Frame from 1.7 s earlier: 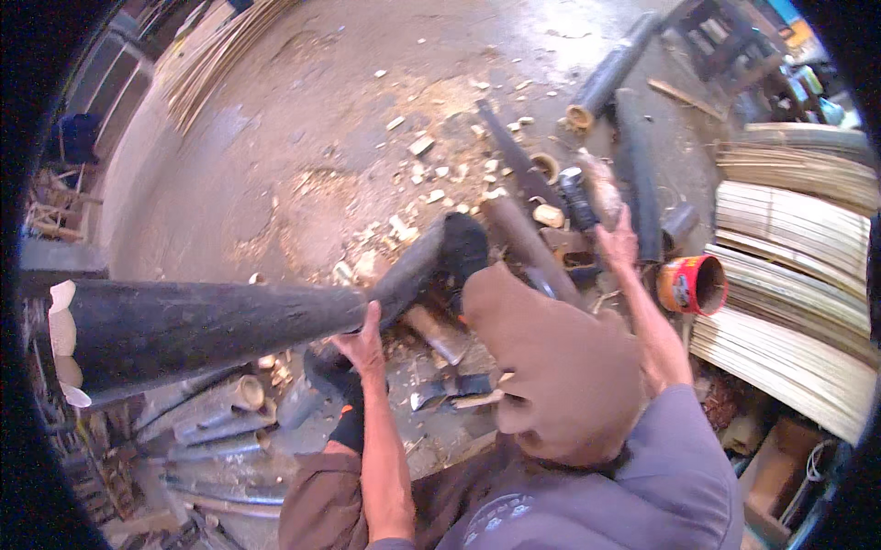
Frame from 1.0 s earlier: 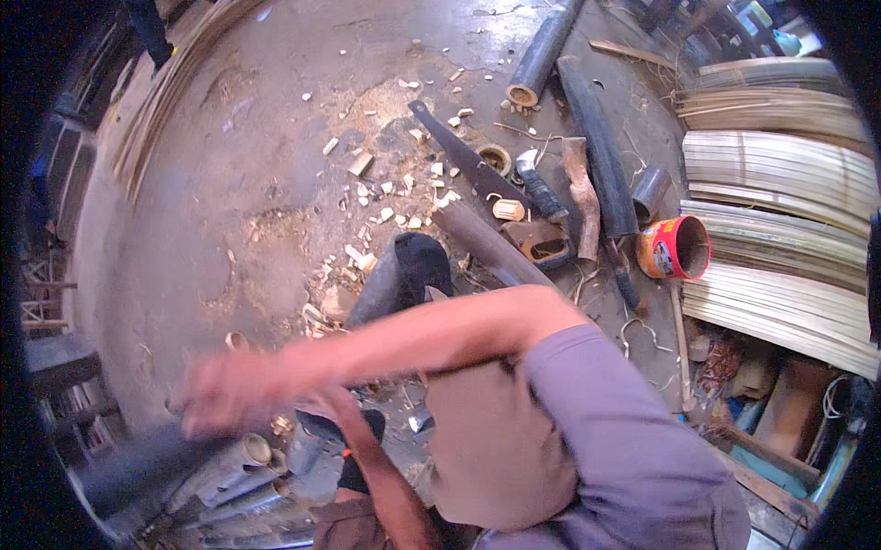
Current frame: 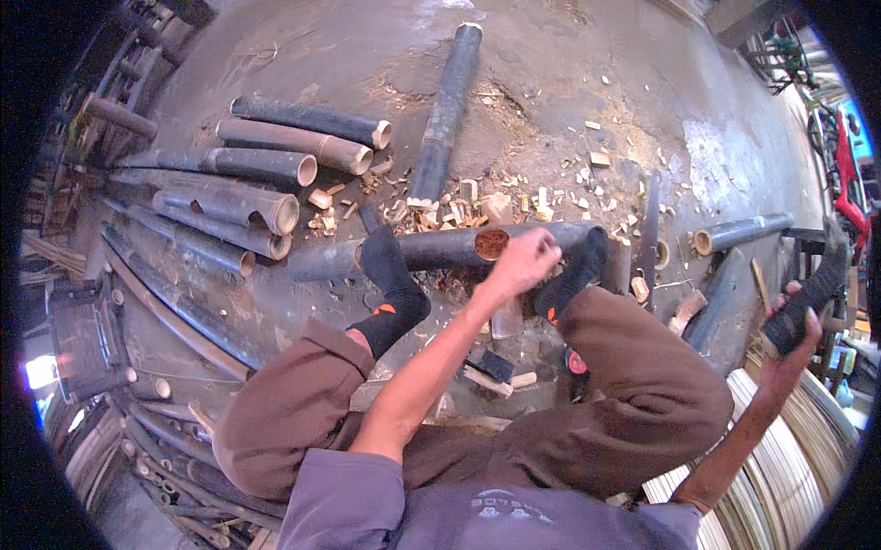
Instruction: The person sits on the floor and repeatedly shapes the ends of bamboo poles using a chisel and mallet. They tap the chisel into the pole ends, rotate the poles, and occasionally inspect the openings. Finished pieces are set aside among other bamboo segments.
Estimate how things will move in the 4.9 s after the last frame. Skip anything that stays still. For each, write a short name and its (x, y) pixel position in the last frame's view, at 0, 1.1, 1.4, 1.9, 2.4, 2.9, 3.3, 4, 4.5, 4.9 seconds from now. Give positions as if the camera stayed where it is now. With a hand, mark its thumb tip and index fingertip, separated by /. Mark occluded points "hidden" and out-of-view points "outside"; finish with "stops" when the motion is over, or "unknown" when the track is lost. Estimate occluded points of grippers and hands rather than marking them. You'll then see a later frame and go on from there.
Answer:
carving knife with black wrapped handle: (807, 300) (509, 265) (519, 252) (528, 248) (482, 281) (499, 274) (513, 268) (455, 271) (494, 284) (604, 187)
left hand: (552, 251)/(543, 243) (530, 264)/(511, 290) (532, 246)/(526, 280) (499, 230)/(517, 244) (472, 260)/(463, 283) (477, 241)/(442, 246) (518, 254)/(511, 282) (449, 254)/(433, 270) (459, 221)/(456, 222) (443, 178)/(451, 186)
right hand: (801, 307)/(794, 281) (499, 291)/(516, 263) (513, 283)/(517, 249) (515, 272)/(505, 241) (459, 295)/(469, 261) (434, 231)/(455, 234) (493, 288)/(501, 249) (435, 265)/(467, 244) (485, 305)/(495, 280) (641, 176)/(662, 139)

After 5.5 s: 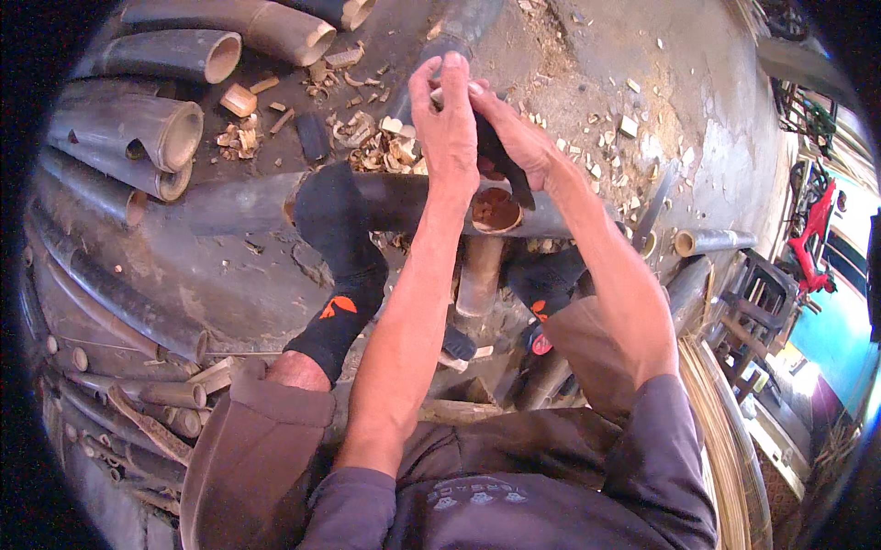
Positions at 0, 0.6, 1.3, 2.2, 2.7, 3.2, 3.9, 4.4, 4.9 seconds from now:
carving knife with black wrapped handle: (491, 144) (547, 180) (494, 150) (474, 152) (544, 227) (482, 168) (580, 177) (511, 289) (523, 261)
left hand: (451, 59)/(452, 63) (606, 112)/(601, 120) (544, 72)/(547, 79) (462, 78)/(476, 83) (619, 221)/(609, 221) (515, 74)/(489, 77) (544, 221)/(555, 253) (556, 287)/(503, 256) (543, 230)/(515, 247)
right hand: (471, 84)/(453, 111) (602, 131)/(562, 124) (560, 98)/(534, 82) (477, 100)/(465, 87) (605, 231)/(597, 204) (522, 90)/(462, 99) (619, 185)/(615, 158) (484, 291)/(533, 254) (506, 268)/(526, 222)

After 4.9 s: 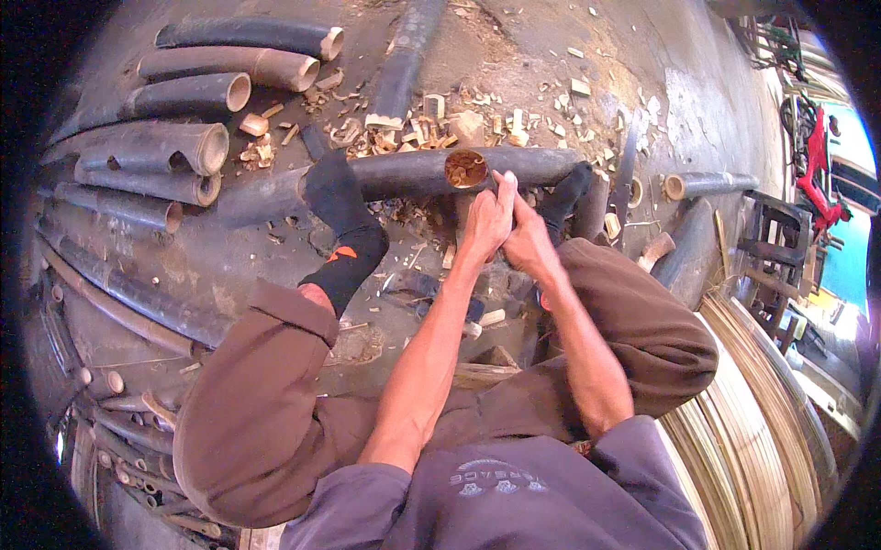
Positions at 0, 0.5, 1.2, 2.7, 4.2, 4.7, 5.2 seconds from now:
dark bamboo pole with round side holes: (410, 175) (410, 175) (426, 166) (412, 167) (402, 168) stops
carving knife with black wrapped handle: (507, 209) (489, 219) (422, 286) (412, 311) (412, 311) (412, 311) hidden
chisel with pale wooden handle: hidden hidden hidden (452, 316) (342, 93) (399, 60) (554, 197)
crooked wooden club mallet: (655, 250) (655, 250) (655, 250) hidden (627, 257) (665, 254) (798, 383)
left hand: (514, 174)/(501, 204) (483, 182)/(473, 205) (417, 180)/(408, 138) (413, 192)/(413, 142) (350, 69)/(358, 79) (391, 34)/(403, 38) (568, 209)/(561, 193)
right hand: (491, 215)/(501, 175) (475, 237)/(469, 193) (426, 314)/(437, 272) (473, 339)/(479, 325) (608, 280)/(617, 283) (670, 297)/(662, 285) (765, 406)/(768, 378)

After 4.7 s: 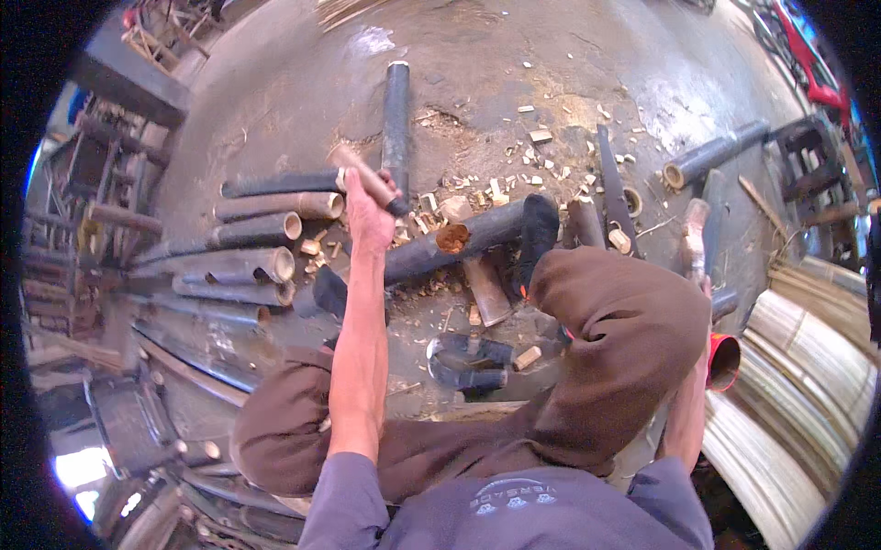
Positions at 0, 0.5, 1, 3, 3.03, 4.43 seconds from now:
chisel with pale wooden handle: (369, 180) (527, 233) (514, 249) (491, 227) (495, 224) (499, 244)
crooked wooden club mallet: (695, 245) (838, 285) (581, 273) (507, 224) (582, 211) (550, 238)
left hand: (360, 166)/(372, 164) (541, 237)/(529, 226) (529, 250)/(522, 244) (508, 225)/(496, 220) (510, 224)/(499, 218) (517, 234)/(505, 237)
right hand: (709, 284)/(699, 276) (791, 321)/(789, 288) (553, 322)/(597, 293) (530, 297)/(560, 264) (535, 297)/(567, 264) (549, 309)/(593, 277)

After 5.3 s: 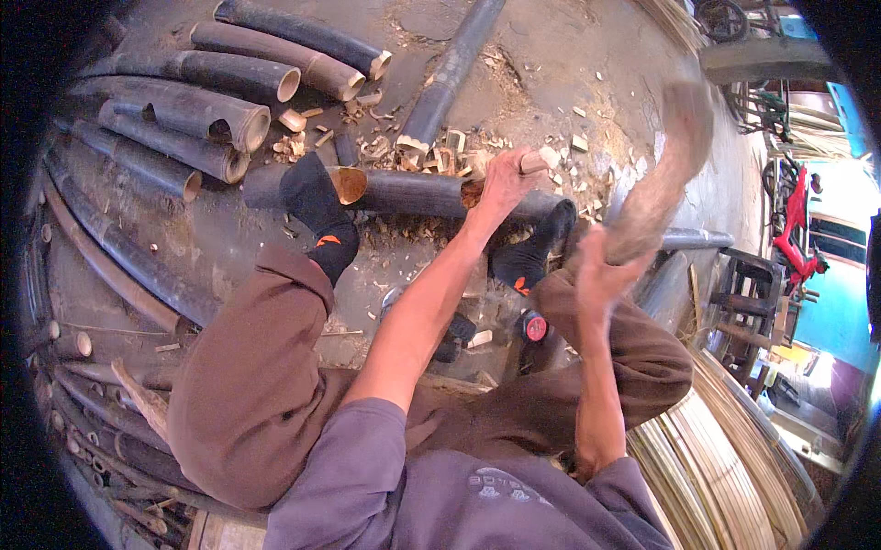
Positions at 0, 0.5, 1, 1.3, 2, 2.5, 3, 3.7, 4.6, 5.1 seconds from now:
chisel with pale wooden handle: (523, 166) (528, 206) (523, 178) (518, 188) (531, 192) (444, 184) (451, 166) (537, 208) (531, 187) (518, 224)
crooked wooden club mallet: (655, 192) (638, 198) (632, 206) (578, 195) (616, 226) (628, 274) (605, 256) (613, 231) (615, 238) (608, 237)
left hand: (536, 177)/(530, 168) (547, 209)/(533, 205) (538, 180)/(524, 178) (533, 192)/(523, 187) (550, 196)/(542, 189) (431, 204)/(428, 178) (474, 177)/(460, 148) (555, 215)/(546, 198) (541, 194)/(530, 179) (537, 215)/(521, 218)
right hand: (568, 240)/(596, 226) (595, 262)/(646, 241) (583, 255)/(625, 241) (560, 253)/(597, 223) (571, 278)/(613, 263) (585, 317)/(608, 299) (562, 307)/(586, 289) (584, 286)/(609, 264) (586, 256)/(622, 234) (575, 304)/(614, 279)

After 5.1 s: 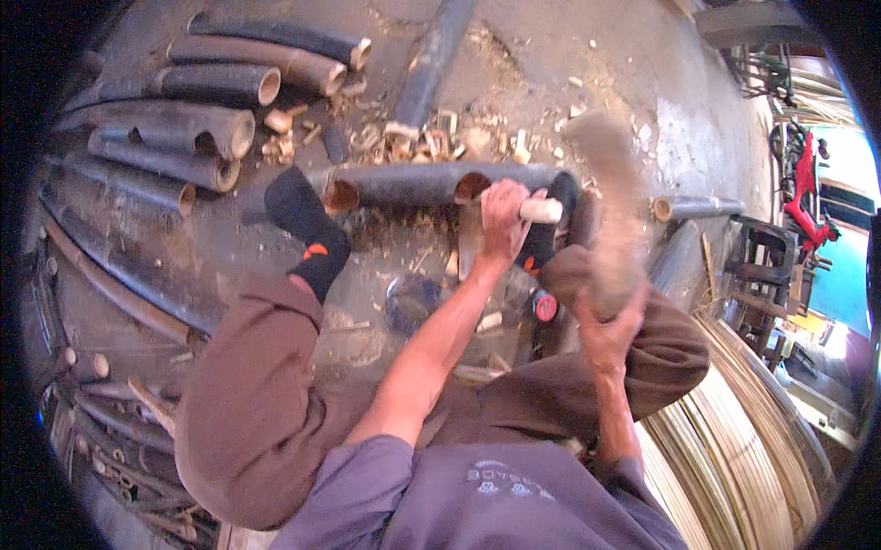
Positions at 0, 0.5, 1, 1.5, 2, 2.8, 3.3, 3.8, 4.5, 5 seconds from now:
chisel with pale wooden handle: (523, 209) (431, 147) (463, 151) (463, 144) (484, 152) (477, 210) (480, 179) (453, 155) (507, 210) (524, 223)
crooked wooden club mallet: (617, 220) (588, 235) (573, 240) (586, 209) (600, 164) (534, 212) (595, 224) (584, 233) (601, 231) (583, 241)
left hand: (542, 199)/(526, 203) (444, 121)/(446, 135) (492, 147)/(481, 161) (488, 145)/(480, 157) (502, 163)/(497, 157) (496, 216)/(485, 206) (501, 169)/(497, 169) (479, 153)/(469, 160) (523, 205)/(511, 204) (533, 227)/(527, 216)
right hand: (584, 291)/(624, 264) (558, 299)/(600, 272) (545, 299)/(586, 270) (560, 282)/(606, 248) (566, 230)/(633, 199) (525, 287)/(577, 244) (569, 284)/(615, 257) (563, 296)/(605, 267) (553, 289)/(611, 267) (547, 303)/(593, 279)

